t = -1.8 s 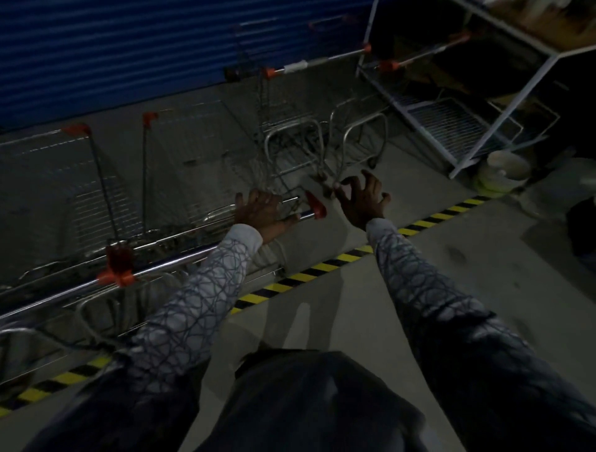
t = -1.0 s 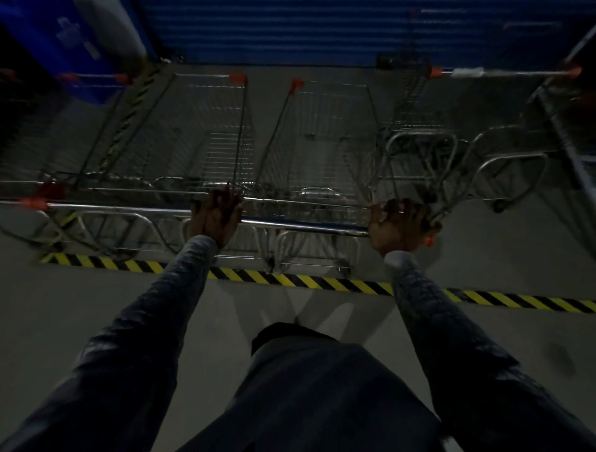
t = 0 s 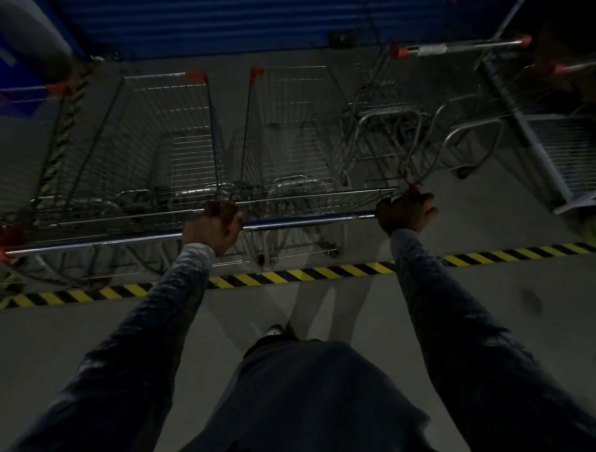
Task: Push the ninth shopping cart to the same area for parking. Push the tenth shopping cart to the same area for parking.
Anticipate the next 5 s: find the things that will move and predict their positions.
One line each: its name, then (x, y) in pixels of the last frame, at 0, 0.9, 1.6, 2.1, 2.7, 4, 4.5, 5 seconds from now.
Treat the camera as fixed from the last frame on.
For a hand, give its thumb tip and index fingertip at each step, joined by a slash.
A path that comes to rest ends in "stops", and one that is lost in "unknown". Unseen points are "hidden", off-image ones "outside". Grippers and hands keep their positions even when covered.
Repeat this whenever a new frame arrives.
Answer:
wire shopping cart with plain chrome handle: (298, 154) (299, 152) (296, 149) (273, 155) stops
wire shopping cart with white label on handle: (402, 84) (402, 84) (402, 84) (402, 84) (402, 84) (374, 34) (394, 76) (410, 100)
left hand: (241, 215)/(233, 209) (211, 190)/(207, 203) (337, 200)/(316, 175) (419, 159)/(393, 132) (446, 62)/(422, 46) (382, 39)/(371, 36) (416, 86)/(390, 89) (444, 135)/(417, 122)
right hand: (389, 201)/(408, 197) (396, 190)/(398, 200) (438, 185)/(438, 183) (499, 146)/(495, 146) (503, 53)/(499, 59) (431, 26)/(432, 26) (469, 78)/(466, 78) (516, 118)/(510, 119)

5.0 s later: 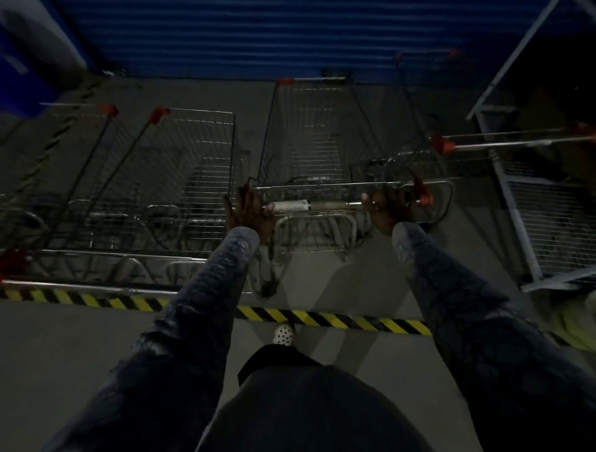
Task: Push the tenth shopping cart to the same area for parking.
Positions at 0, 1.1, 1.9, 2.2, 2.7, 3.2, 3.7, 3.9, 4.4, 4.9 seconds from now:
wire shopping cart with white label on handle: (321, 154) (321, 194) (326, 202) (327, 204) stops
left hand: (273, 207)/(252, 188) (251, 274)/(250, 264) (245, 280)/(244, 268) (242, 282)/(239, 267) (239, 288)/(237, 276) (238, 290)/(235, 274) (239, 289)/(233, 278) (236, 287)/(233, 271) (234, 286)/(234, 265) (278, 296)/(271, 288)
right hand: (365, 199)/(371, 196) (422, 263)/(427, 264) (427, 288)/(424, 292) (422, 291)/(418, 296) (421, 298)/(418, 303) (422, 302)/(420, 306) (424, 298)/(427, 301) (424, 299)/(428, 305) (422, 298)/(423, 308) (427, 293)/(431, 289)

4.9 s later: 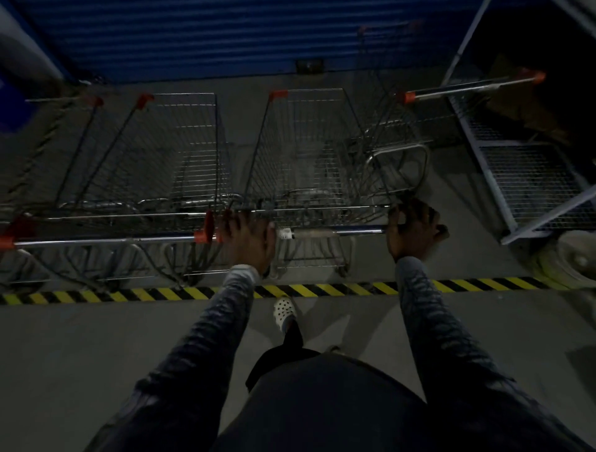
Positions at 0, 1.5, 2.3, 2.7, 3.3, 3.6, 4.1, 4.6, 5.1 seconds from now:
wire shopping cart with white label on handle: (309, 170) (286, 169) stops
wire shopping cart with orange corner caps: (410, 101) (410, 101) (430, 57) (434, 34) (470, 61) (468, 92) (468, 131) (490, 154) (475, 157)
left hand: (268, 226)/(261, 223) (376, 139)/(364, 132) (427, 73)/(410, 85) (428, 50)/(416, 55) (459, 78)/(444, 95) (458, 121)/(438, 137) (471, 171)/(449, 176) (485, 207)/(461, 198) (468, 216)/(447, 218)
right hand: (396, 209)/(401, 210) (486, 156)/(484, 159) (484, 63)/(482, 66) (484, 40)/(479, 46) (524, 74)/(524, 88) (522, 126)/(528, 134) (536, 168)/(527, 175) (562, 202)/(555, 203) (558, 205)/(546, 204)

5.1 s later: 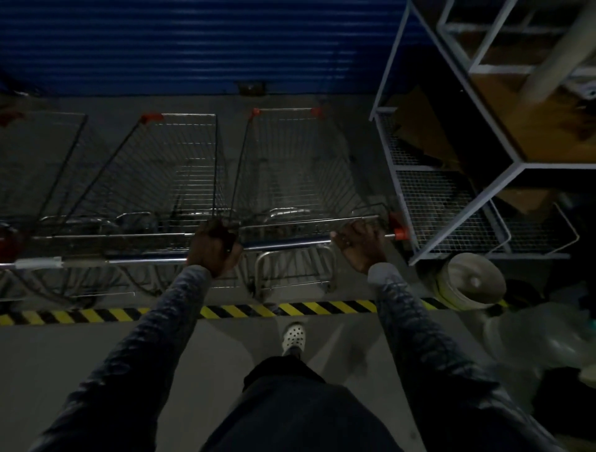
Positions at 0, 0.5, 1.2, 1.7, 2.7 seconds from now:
left hand: (239, 246)/(231, 246) (228, 245)/(214, 253) (232, 245)/(218, 251) stops
right hand: (334, 235)/(339, 234) (358, 229)/(363, 241) (367, 236)/(374, 250) stops

